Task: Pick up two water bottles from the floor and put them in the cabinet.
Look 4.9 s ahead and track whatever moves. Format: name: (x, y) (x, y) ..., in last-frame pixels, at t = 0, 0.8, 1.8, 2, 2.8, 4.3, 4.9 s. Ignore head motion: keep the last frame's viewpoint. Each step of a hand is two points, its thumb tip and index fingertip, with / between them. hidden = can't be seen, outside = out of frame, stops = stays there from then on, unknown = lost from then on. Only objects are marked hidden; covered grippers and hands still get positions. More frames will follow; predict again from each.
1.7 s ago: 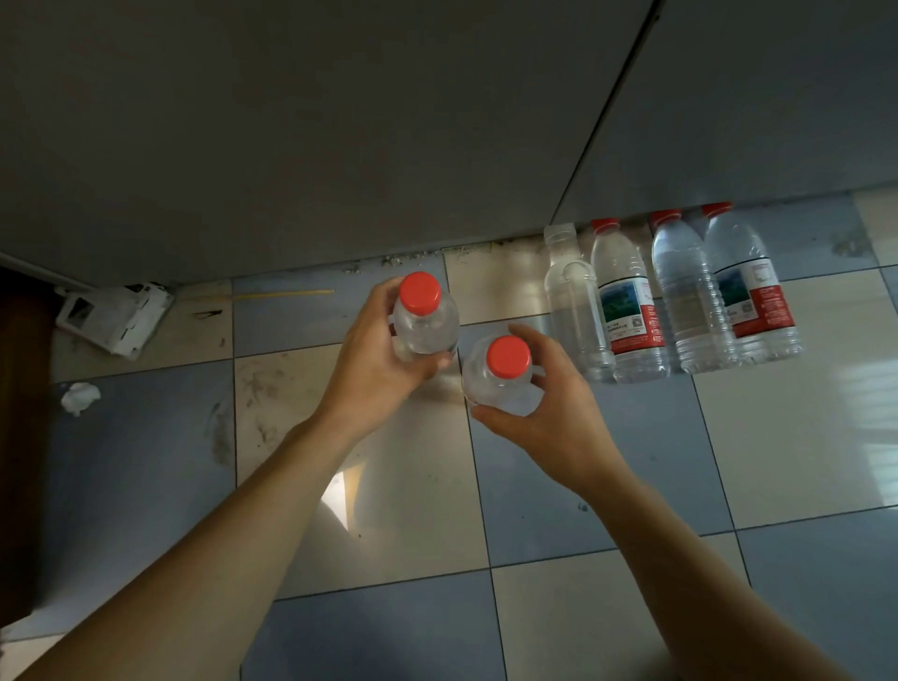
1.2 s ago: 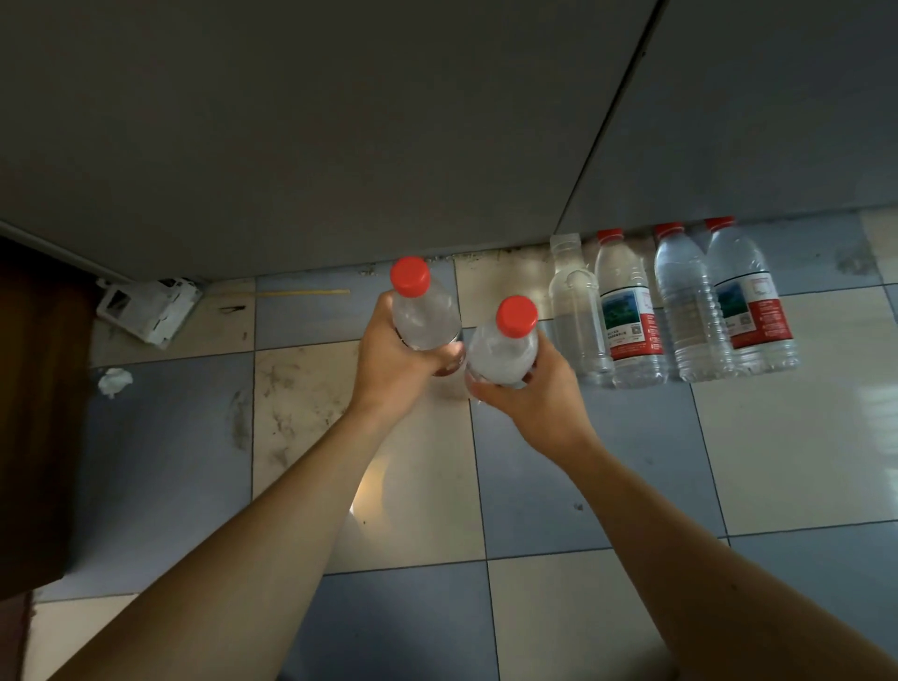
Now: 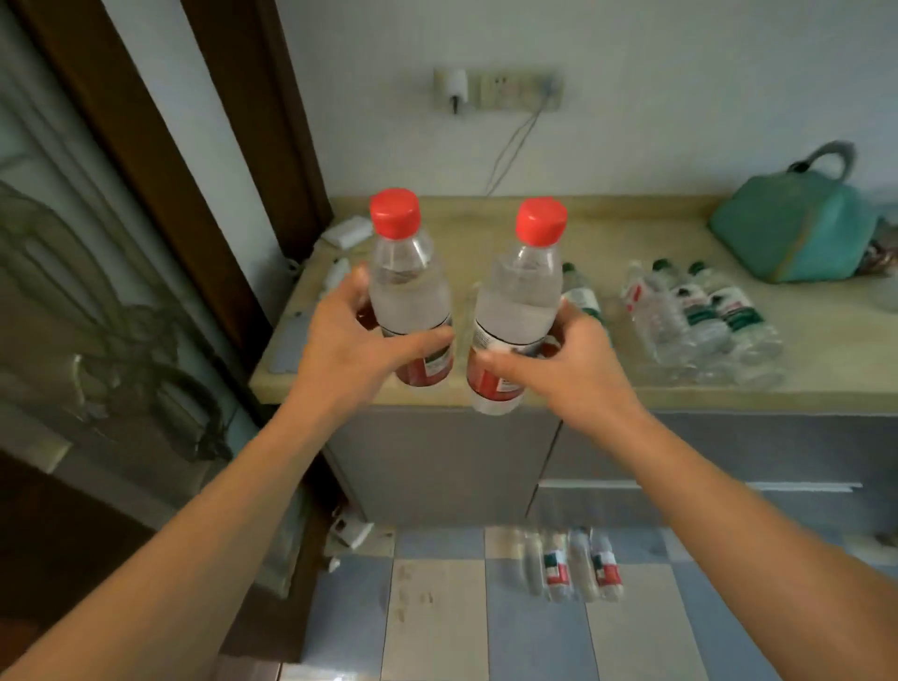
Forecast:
red-capped water bottle with red label: (411, 292) hidden outside outside outside hidden hidden
red-capped water bottle with red label: (515, 309) hidden outside outside outside hidden hidden

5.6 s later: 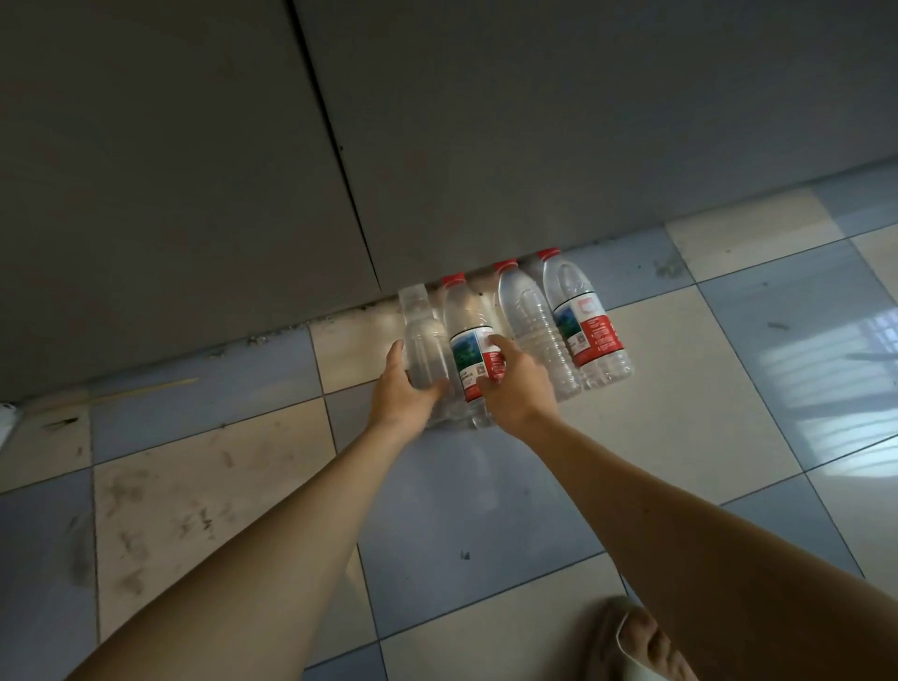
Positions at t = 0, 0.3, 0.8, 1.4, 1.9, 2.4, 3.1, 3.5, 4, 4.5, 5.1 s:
clear bottle with white cap: (428, 354) (410, 431) (372, 456) (343, 402) (334, 415) (347, 415) (60, 420) hidden hidden hidden hidden
red-capped water bottle with red label: (473, 348) (459, 424) (428, 447) (395, 402) (374, 412) (406, 403) (293, 235) hidden hidden hidden hidden
left hand: (452, 377)/(400, 335) (417, 462)/(402, 428) (387, 374)/(373, 367) (353, 352)/(334, 312) (353, 424)/(338, 369) (380, 443)/(331, 384) (197, 501)/outside unknown
right hand: (486, 385)/(492, 337) (453, 468)/(474, 404) (406, 365)/(427, 344) (383, 339)/(395, 303) (383, 401)/(396, 355) (389, 439)/(411, 379) (250, 431)/(338, 260) unknown

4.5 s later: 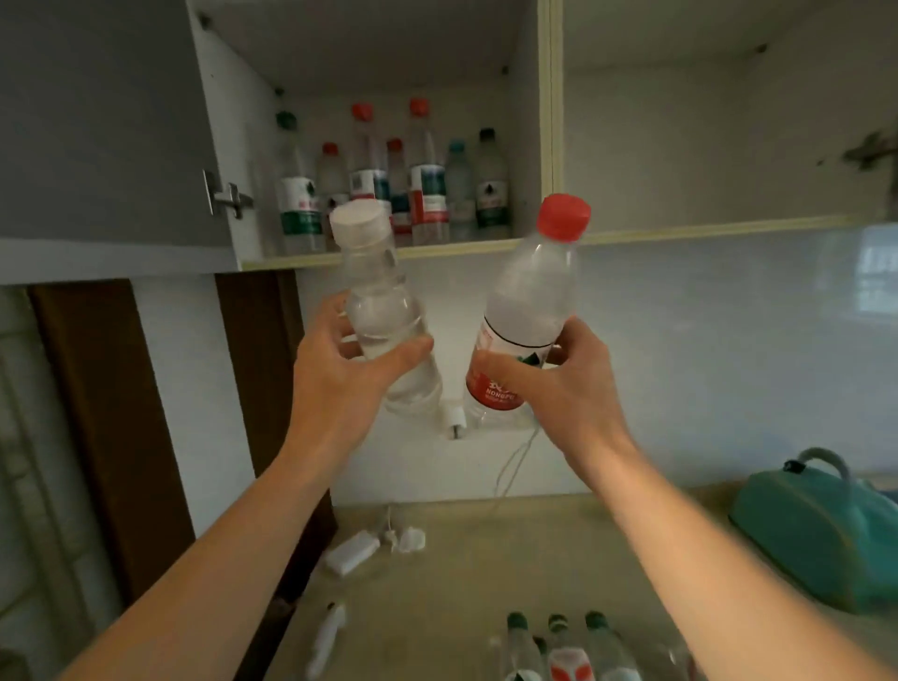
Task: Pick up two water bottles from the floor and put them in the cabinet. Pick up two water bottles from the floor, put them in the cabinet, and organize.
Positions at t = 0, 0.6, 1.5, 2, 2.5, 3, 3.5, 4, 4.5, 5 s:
clear bottle with white cap: (386, 312) (371, 157) (391, 173) (395, 171) (389, 177) (389, 177) hidden hidden hidden hidden
red-capped water bottle with red label: (521, 315) (501, 138) (463, 159) (462, 159) (455, 168) (455, 168) hidden hidden hidden hidden
left hand: (431, 335)/(372, 289) (402, 158)/(354, 142) (411, 162)/(375, 165) (420, 171)/(376, 166) (402, 182)/(388, 210) (559, 420)/(549, 465) outside outside outside outside
right hand: (480, 359)/(517, 324) (473, 159)/(493, 146) (444, 165)/(466, 165) (443, 173)/(464, 170) (462, 216)/(475, 210) (616, 473)/(627, 494) outside outside outside outside

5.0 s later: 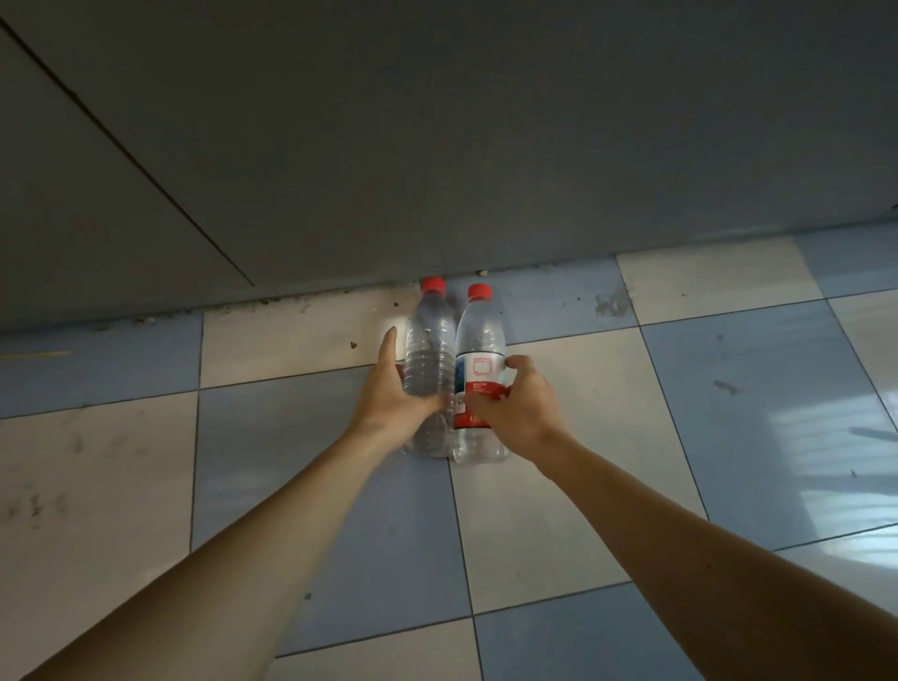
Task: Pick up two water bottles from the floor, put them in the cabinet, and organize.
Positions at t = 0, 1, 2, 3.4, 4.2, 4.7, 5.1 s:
unlabeled ribbed bottle with red cap: (429, 369) (372, 398) (284, 380) hidden hidden hidden hidden
red-capped water bottle with red label: (480, 375) (438, 382) (405, 310) hidden hidden hidden hidden
left hand: (465, 395)/(397, 325) (403, 339)/(376, 282) (338, 386)/(255, 320) unknown
right hand: (464, 395)/(499, 364) (410, 318)/(426, 284) (380, 354)/(416, 281) unknown

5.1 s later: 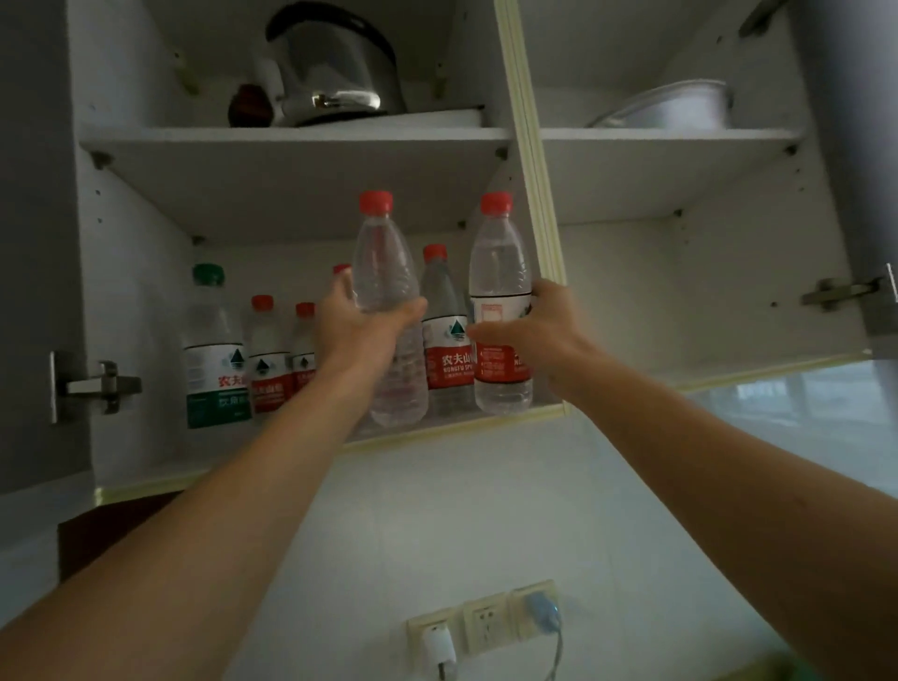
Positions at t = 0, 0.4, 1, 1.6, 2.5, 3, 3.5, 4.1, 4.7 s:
clear bottle with white cap: (359, 333) (359, 333) (359, 333) (359, 333) (359, 333) (367, 351) (320, 355) (280, 365) (256, 368)
unlabeled ribbed bottle with red cap: (389, 312) (404, 326) (410, 330) (415, 335) (449, 330) stops
red-capped water bottle with red label: (501, 305) (475, 317) (486, 312) (493, 313) (459, 316) stops
green-capped water bottle with green label: (215, 365) (215, 365) (215, 365) (215, 365) (215, 365) (228, 351) (225, 358) (200, 366) (201, 369)
left hand: (427, 296)/(386, 275) (434, 309)/(359, 277) (454, 336)/(422, 286) (438, 377)/(403, 299) (473, 393)/(452, 304) (313, 360)/(263, 293) (247, 400)/(226, 309) (223, 399)/(226, 295) (212, 398)/(219, 297)
right hand: (464, 332)/(495, 302) (457, 333)/(499, 313) (487, 344)/(508, 298) (484, 377)/(506, 315) (455, 346)/(457, 310) (356, 377)/(381, 334) (303, 386)/(336, 334) (263, 389)/(282, 379) (246, 397)/(255, 390)

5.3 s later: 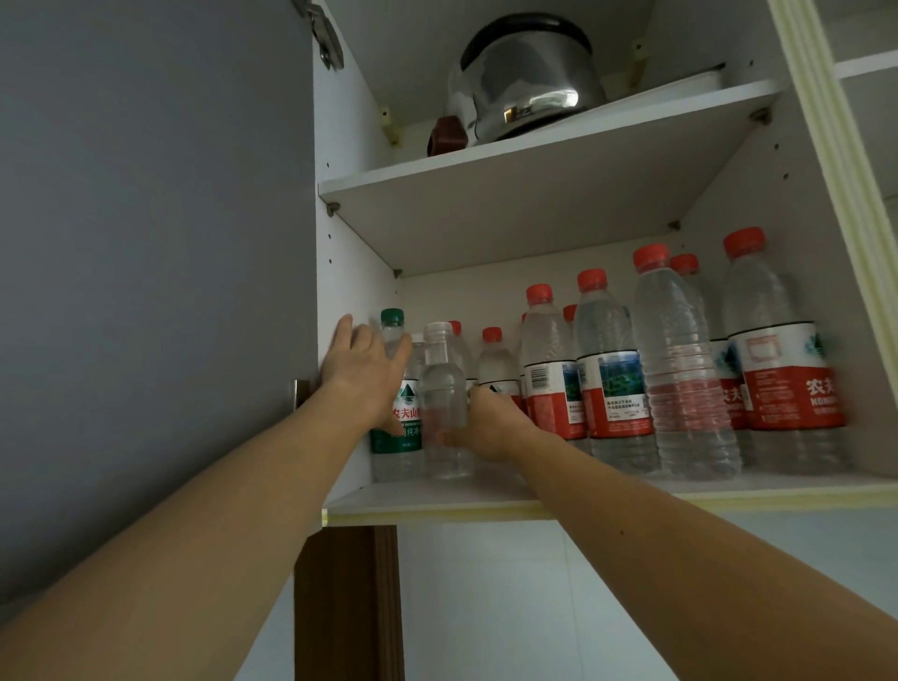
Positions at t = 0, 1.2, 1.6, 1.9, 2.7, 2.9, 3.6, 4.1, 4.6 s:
red-capped water bottle with red label: (549, 376) (561, 374) (559, 380) (557, 382) (560, 382) (562, 381) (526, 388) (513, 389) (508, 388)
unlabeled ribbed bottle with red cap: (682, 365) (701, 348) (764, 343) (799, 343) (809, 347) stops
left hand: (404, 425)/(404, 326) (582, 399)/(530, 328) (585, 403)/(537, 332) (583, 404)/(539, 333) (585, 405)/(538, 336) (588, 407)/(541, 337) (543, 410)/(497, 311) (537, 425)/(509, 322) (533, 423)/(507, 324)
right hand: (437, 433)/(445, 419) (668, 399)/(728, 304) (740, 398)/(802, 303) (762, 405)/(821, 320) (640, 401)/(655, 349) (605, 404)/(632, 362) (613, 422)/(635, 375) stops

